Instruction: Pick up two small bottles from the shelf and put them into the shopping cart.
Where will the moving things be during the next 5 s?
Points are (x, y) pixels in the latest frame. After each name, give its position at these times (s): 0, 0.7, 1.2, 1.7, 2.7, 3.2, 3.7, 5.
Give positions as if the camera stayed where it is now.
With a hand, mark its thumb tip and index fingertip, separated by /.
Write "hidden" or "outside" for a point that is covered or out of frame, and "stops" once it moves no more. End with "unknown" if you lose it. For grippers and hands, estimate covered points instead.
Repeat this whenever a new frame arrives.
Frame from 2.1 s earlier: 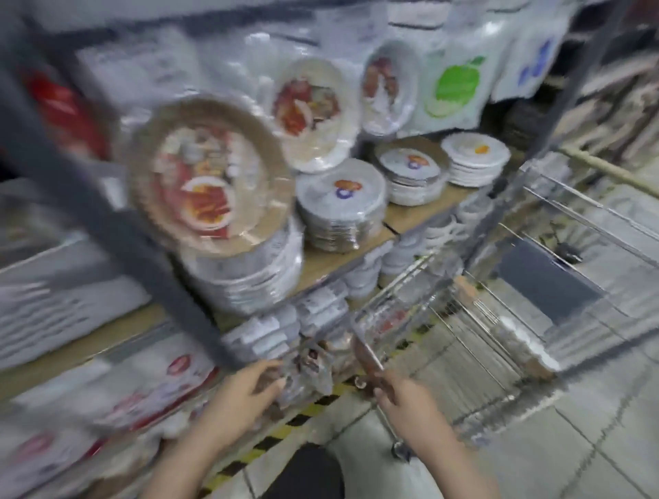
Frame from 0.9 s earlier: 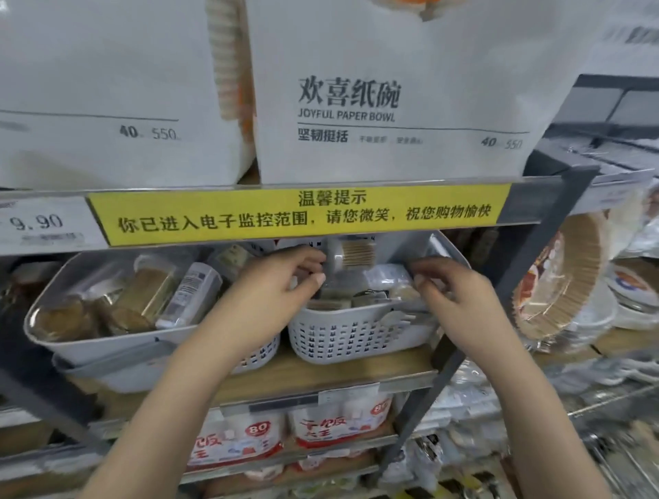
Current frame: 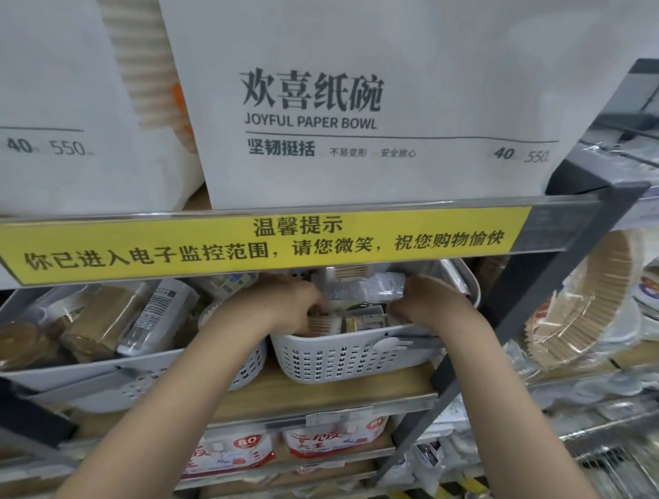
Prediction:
white-lidded toothpick bottle: (364, 321) (364, 321) (364, 321) (369, 319) (353, 286) (326, 277) (480, 435) outside
clear tan toothpick bottle: (399, 312) (398, 311) (395, 288) (396, 282) (408, 266) (405, 274) (583, 472) outside
round cotton swab tub: (321, 324) (324, 320) (327, 310) (317, 327) (317, 327) (317, 327) hidden hidden
left hand: (308, 319)/(333, 300) (312, 320)/(332, 302) (326, 325)/(340, 282) (351, 320)/(354, 291) (360, 298)/(360, 267) (339, 298)/(330, 250) (498, 487)/(488, 393) outside
right hand: (396, 305)/(402, 307) (403, 292)/(413, 300) (390, 289)/(405, 290) (399, 288)/(402, 274) (411, 275)/(414, 260) (393, 296)/(405, 255) (523, 476)/(594, 438) outside

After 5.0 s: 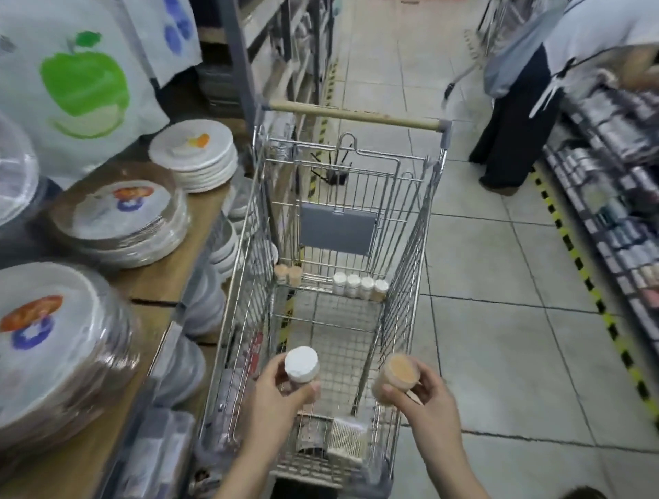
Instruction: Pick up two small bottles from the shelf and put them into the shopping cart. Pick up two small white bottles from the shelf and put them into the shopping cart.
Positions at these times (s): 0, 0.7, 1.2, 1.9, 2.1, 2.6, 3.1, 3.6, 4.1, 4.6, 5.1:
white-lidded toothpick bottle: (301, 368) (284, 298) (282, 299) (322, 292) (356, 295) (378, 298) stops
clear tan toothpick bottle: (396, 377) (322, 287) (309, 277) stops
left hand: (319, 386)/(301, 355) (298, 309)/(285, 293) (298, 308)/(282, 297) (330, 301)/(324, 288) (362, 305)/(357, 291) (381, 308)/(374, 295) (331, 311)/(330, 311) (290, 339)/(287, 327) outside unknown
right hand: (377, 389)/(394, 359) (314, 291)/(321, 279) (302, 278)/(311, 268) (356, 300)/(357, 296) (368, 321)/(369, 319) (377, 330)/(376, 321) (366, 314)/(365, 311) (354, 334)/(348, 329) outside unknown

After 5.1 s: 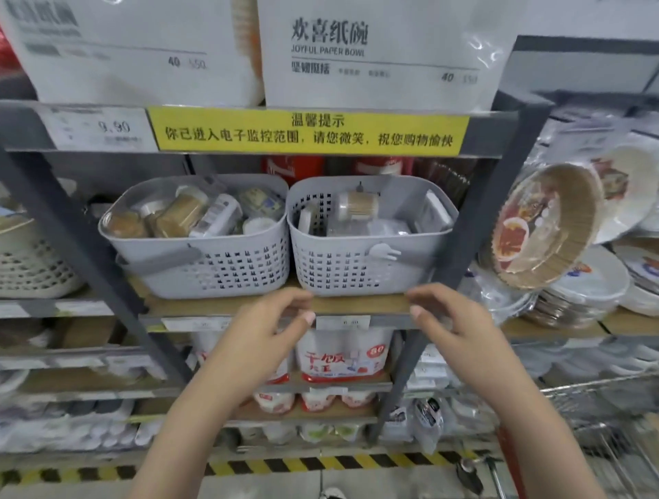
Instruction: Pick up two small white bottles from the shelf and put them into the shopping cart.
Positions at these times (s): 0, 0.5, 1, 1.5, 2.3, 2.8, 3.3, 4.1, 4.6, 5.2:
round cotton swab tub: hidden (330, 233) (337, 247) (341, 207) (442, 304) (595, 451) (585, 410) (542, 448) hidden hidden
round cotton swab tub: (357, 206) (354, 204) (355, 220) (391, 253) (518, 368) outside outside (556, 478) (532, 459) (531, 457)
left hand: (312, 309)/(318, 292) (329, 211)/(335, 200) (321, 244)/(345, 240) (343, 229)/(346, 191) (450, 350)/(462, 288) (607, 489)/(610, 440) (595, 432)/(598, 398) (538, 454)/(556, 441) (523, 437)/(527, 434) (538, 427)/(540, 430)
right hand: (411, 306)/(401, 293) (366, 194)/(361, 193) (350, 220)/(358, 205) (358, 200)/(368, 192) (473, 370)/(531, 339) outside outside (538, 469)/(565, 476) (531, 457)/(536, 455) (534, 454)/(539, 462)

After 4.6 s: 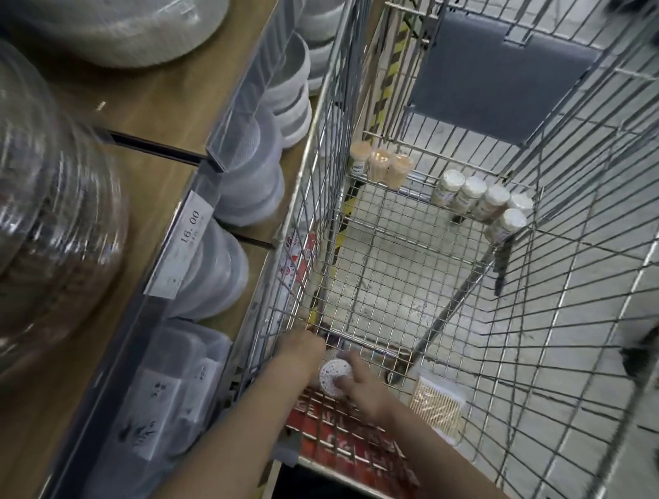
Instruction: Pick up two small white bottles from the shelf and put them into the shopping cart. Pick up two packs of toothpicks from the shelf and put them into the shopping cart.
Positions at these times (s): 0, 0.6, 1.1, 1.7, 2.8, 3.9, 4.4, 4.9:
left hand: (308, 367)/(310, 342) (306, 344)/(311, 329) (331, 360)/(329, 344) unknown
right hand: (332, 379)/(334, 359) (332, 373)/(342, 352) (420, 399)/(422, 375) outside unknown

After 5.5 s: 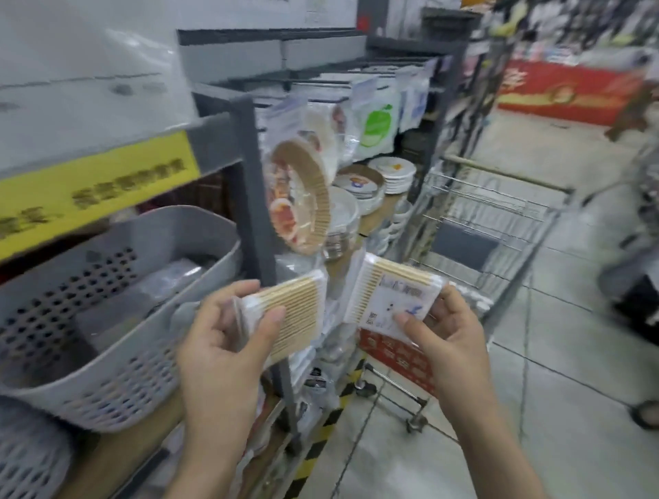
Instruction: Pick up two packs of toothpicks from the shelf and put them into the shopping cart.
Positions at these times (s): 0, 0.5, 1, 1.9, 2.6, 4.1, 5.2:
flat cotton swab pack: (282, 318) (478, 300) (433, 269) (426, 323) (405, 351) (391, 358) hidden
flat cotton swab pack: (393, 298) (534, 324) (504, 303) (460, 333) (423, 363) (408, 370) (439, 317)
left hand: (290, 313)/(276, 292) (470, 289)/(474, 285) (428, 255)/(432, 258) (423, 319)/(424, 315) (413, 346)/(415, 349) (409, 357)/(411, 356) (407, 301)/(408, 297)
right hand: (401, 317)/(412, 292) (539, 334)/(544, 324) (505, 310)/(513, 297) (470, 332)/(470, 329) (432, 364)/(433, 362) (430, 373)/(439, 368) (470, 327)/(466, 322)

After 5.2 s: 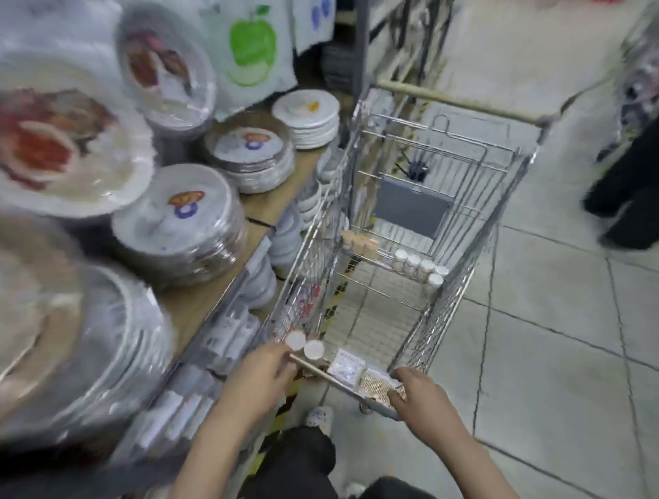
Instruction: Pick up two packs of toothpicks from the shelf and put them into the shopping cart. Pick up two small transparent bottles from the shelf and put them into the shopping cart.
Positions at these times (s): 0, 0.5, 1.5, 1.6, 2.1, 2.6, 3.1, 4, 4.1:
left hand: (292, 364)/(297, 350) outside unknown
right hand: (386, 384)/(385, 367) outside outside outside outside outside outside unknown

